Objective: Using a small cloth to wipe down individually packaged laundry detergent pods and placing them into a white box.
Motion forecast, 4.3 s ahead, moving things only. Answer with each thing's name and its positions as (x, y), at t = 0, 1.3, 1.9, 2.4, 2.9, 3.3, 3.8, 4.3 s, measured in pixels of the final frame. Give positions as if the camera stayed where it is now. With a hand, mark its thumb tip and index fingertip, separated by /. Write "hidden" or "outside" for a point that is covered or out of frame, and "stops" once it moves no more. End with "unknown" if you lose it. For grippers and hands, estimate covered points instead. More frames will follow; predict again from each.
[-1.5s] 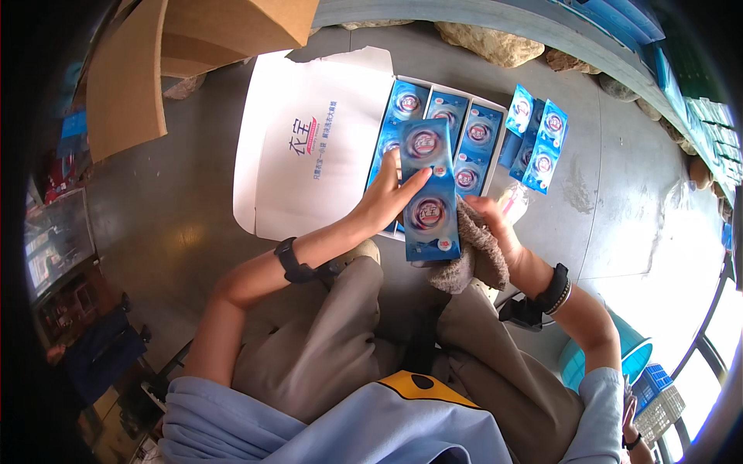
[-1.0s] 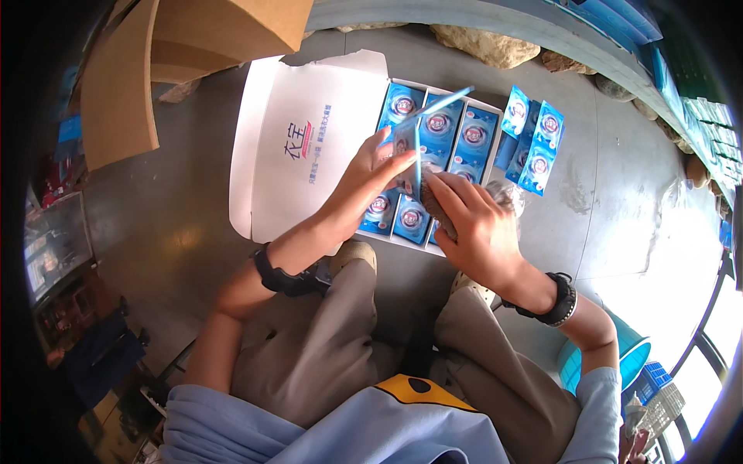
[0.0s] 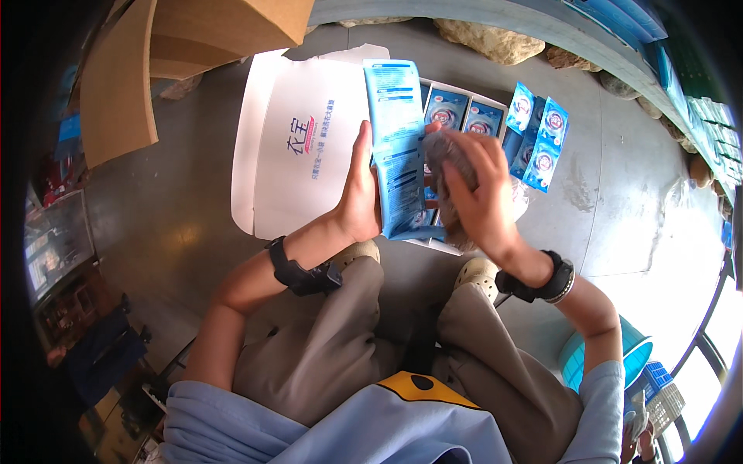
small gray-brown cloth: (450, 183) (439, 186) (452, 237) (485, 198) (464, 164) (438, 192) (497, 192) (461, 196)
blue strip of three detergent packets: (398, 151) (407, 169) (419, 133) (430, 172) (428, 211) (417, 226) (421, 172) (436, 133)
left hand: (358, 118)/(428, 118) (404, 127)/(444, 143) (420, 120)/(444, 123) (437, 188)/(444, 147) (437, 215)/(452, 171) (426, 216)/(449, 179) (424, 180)/(427, 141) (432, 154)/(416, 114)
right hand: (448, 170)/(448, 134) (440, 179)/(438, 136) (451, 224)/(444, 202) (489, 218)/(485, 191) (469, 176)/(461, 139) (445, 223)/(435, 187) (497, 167)/(493, 139) (446, 192)/(450, 167)

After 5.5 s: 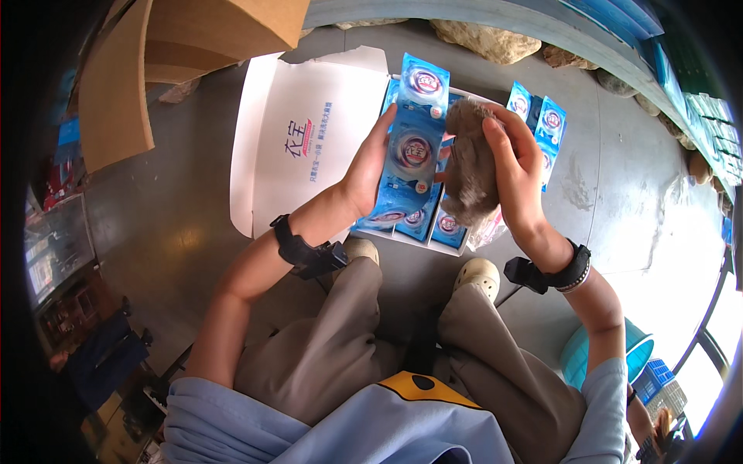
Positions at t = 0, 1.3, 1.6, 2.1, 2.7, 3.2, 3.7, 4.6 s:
small gray-brown cloth: (471, 162) (448, 242) (458, 224) (454, 173) (456, 240) (483, 247) (506, 219) (568, 171)
blue strip of three detergent packets: (412, 151) (400, 171) (417, 166) (416, 169) (408, 147) (415, 235) (458, 180) (542, 142)
left hand: (396, 107)/(443, 118) (375, 92)/(441, 104) (394, 125)/(455, 145) (405, 129)/(448, 141) (407, 112)/(445, 127) (430, 265)/(447, 258) (427, 249)/(434, 229) (505, 193)/(504, 191)
right hand: (483, 125)/(479, 111) (456, 219)/(423, 196) (462, 202)/(436, 185) (462, 169)/(460, 133) (454, 233)/(440, 216) (457, 191)/(435, 209) (501, 166)/(497, 166) (570, 135)/(569, 134)

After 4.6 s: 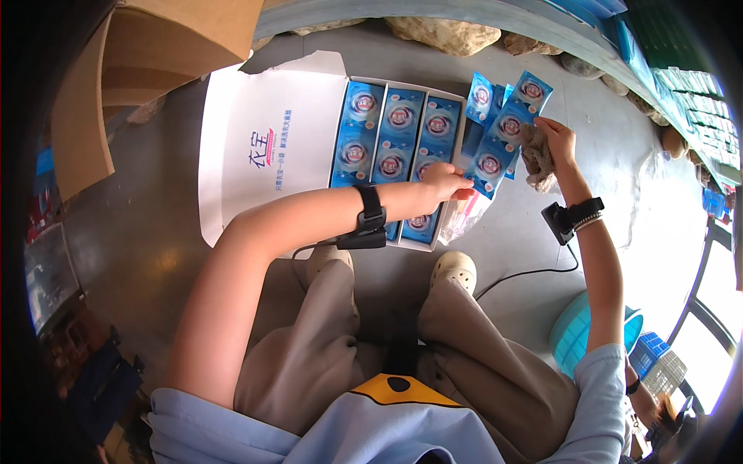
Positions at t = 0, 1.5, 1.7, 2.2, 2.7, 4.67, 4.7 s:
small gray-brown cloth: (537, 157) (416, 197) (414, 192) (436, 199) (459, 197) (265, 139) (266, 138)
left hand: (473, 185)/(472, 183) (409, 189)/(405, 176) (394, 186)/(390, 164) (371, 191)/(390, 185) (353, 193)/(370, 191) (222, 137)/(265, 106) (222, 135)/(266, 103)
right hand: (536, 121)/(535, 120) (430, 175)/(410, 168) (429, 181)/(416, 172) (462, 167)/(433, 164) (501, 152)/(454, 157) (401, 124)/(414, 96) (402, 125)/(415, 96)

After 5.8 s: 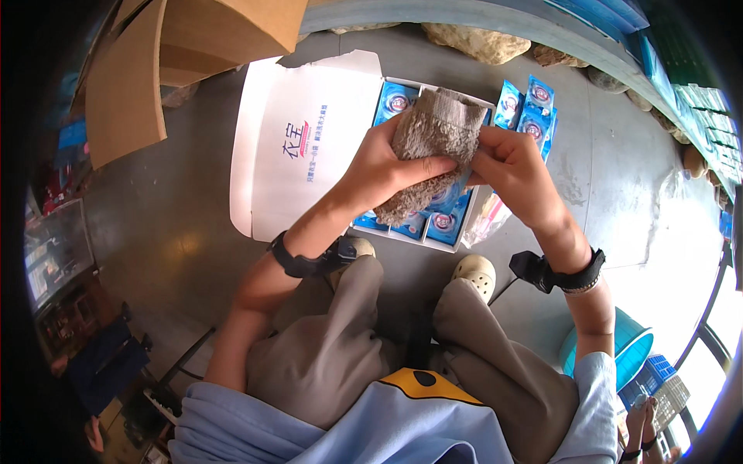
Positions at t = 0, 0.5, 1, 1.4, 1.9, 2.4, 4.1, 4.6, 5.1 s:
small gray-brown cloth: (432, 151) (424, 172) (403, 176) (398, 160) (428, 198) (404, 206) (438, 132) (394, 169) (408, 158)
blue strip of three detergent packets: (453, 191) (452, 212) (443, 205) (444, 182) (466, 199) (459, 194) (462, 173) (447, 155) (452, 141)
left hand: (452, 166)/(449, 132) (440, 176)/(442, 154) (412, 160)/(418, 153) (403, 162)/(413, 141) (447, 221)/(451, 183) (422, 220)/(424, 195) (454, 147)/(441, 104) (411, 175)/(417, 149) (423, 152)/(419, 122)
right hand: (466, 153)/(449, 148) (470, 176)/(456, 167) (460, 186)/(445, 172) (482, 166)/(467, 156) (499, 137)/(486, 127) (537, 103)/(523, 96) (477, 96)/(467, 89) (530, 61)/(515, 56) (480, 100)/(465, 91)

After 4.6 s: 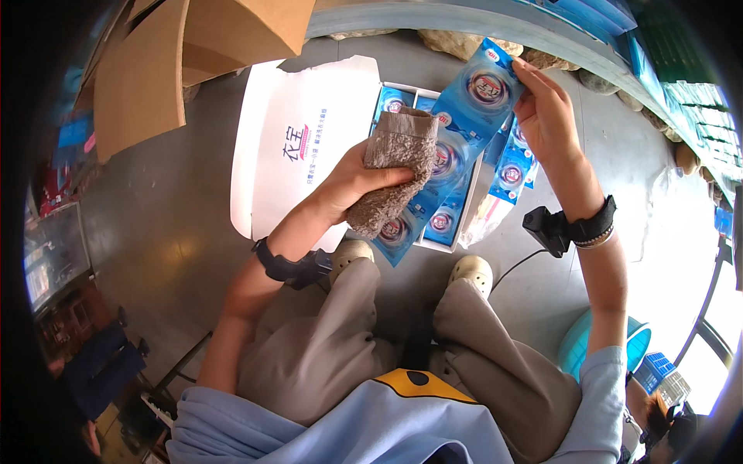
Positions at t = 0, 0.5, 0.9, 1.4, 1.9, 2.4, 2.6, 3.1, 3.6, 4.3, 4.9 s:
small gray-brown cloth: (396, 168) (409, 157) (402, 196) (363, 162) (406, 155) (366, 119) (366, 121) (396, 152) (362, 134) (374, 175) (387, 162)
blue strip of three detergent packets: (445, 157) (451, 142) (466, 135) (471, 131) (426, 152) (432, 162) (441, 176) (430, 184) (439, 192) (440, 206) (438, 206)
left hand: (412, 173)/(417, 149) (424, 151)/(419, 123) (418, 198)/(416, 171) (328, 118)/(386, 124) (418, 142)/(415, 129) (372, 97)/(384, 90) (355, 97)/(385, 85) (424, 164)/(417, 131) (372, 141)/(370, 110) (403, 185)/(401, 127) (406, 163)/(406, 143)
right hand: (524, 65)/(509, 60) (477, 102)/(463, 94) (494, 99)/(486, 92) (487, 107)/(473, 100) (434, 171)/(420, 135) (451, 173)/(449, 134) (461, 184)/(463, 139) (436, 203)/(438, 155) (461, 189)/(451, 185) (460, 197)/(461, 199) (451, 186)/(449, 186)

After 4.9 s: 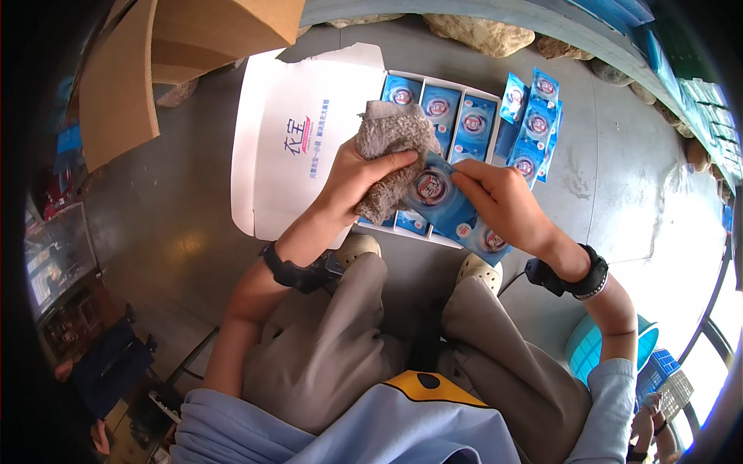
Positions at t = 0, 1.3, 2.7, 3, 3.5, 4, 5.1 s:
small gray-brown cloth: (392, 157) (376, 167) (425, 175) (396, 174) (409, 198) (373, 184) (359, 170)
blue strip of three detergent packets: (447, 203) (430, 167) (459, 164) (462, 150) (465, 155) (463, 159) (492, 166)
left hand: (413, 158)/(412, 136) (405, 164)/(402, 144) (443, 183)/(437, 149) (415, 175)/(413, 148) (393, 152)/(434, 158) (354, 163)/(398, 160) (350, 127)/(385, 128)
right hand: (460, 183)/(458, 182) (475, 198)/(444, 223) (467, 158)/(460, 163) (488, 136)/(480, 142) (491, 137)/(482, 142) (491, 138)/(482, 144) (523, 144)/(518, 151)

